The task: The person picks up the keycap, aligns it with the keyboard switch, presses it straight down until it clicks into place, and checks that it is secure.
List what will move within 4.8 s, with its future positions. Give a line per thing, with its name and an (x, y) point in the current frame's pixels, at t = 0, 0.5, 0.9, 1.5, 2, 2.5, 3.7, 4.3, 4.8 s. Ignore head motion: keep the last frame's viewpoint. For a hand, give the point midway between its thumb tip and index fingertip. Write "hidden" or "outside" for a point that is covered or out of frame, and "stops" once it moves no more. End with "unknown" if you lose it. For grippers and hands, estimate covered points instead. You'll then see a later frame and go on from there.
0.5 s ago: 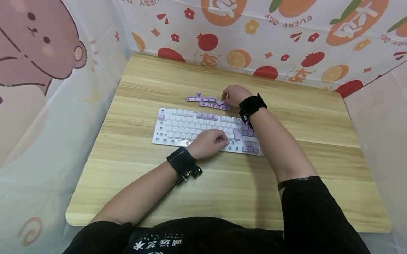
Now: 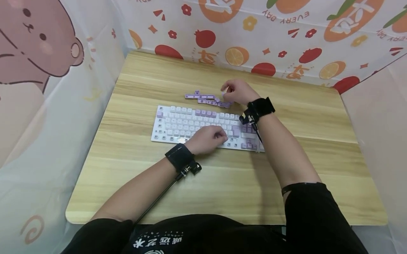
small purple keycap: (224, 93) (231, 112) (231, 121) (231, 123) (232, 124) (221, 138) (216, 142) stops
left hand: (216, 140) (213, 117) (219, 121) (218, 121) (217, 119) (196, 101) (204, 120) (203, 125) (203, 126)
right hand: (212, 95) (221, 111) (219, 121) (221, 124) (223, 124) (210, 138) (209, 139) (209, 135) (211, 102)

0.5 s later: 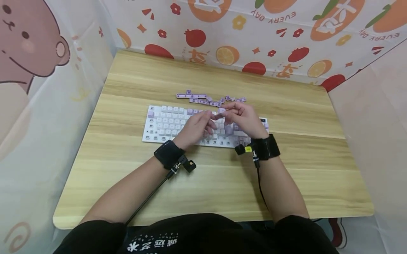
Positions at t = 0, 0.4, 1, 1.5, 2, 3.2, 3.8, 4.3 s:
small purple keycap: (222, 111) (222, 120) (222, 122) (223, 123) (213, 137) (209, 141) stops
left hand: (204, 116) (210, 120) (209, 120) (208, 118) (187, 100) (196, 120) (194, 124) (195, 125)
right hand: (212, 110) (211, 120) (212, 123) (214, 123) (202, 138) (201, 139) (201, 134) (202, 101)

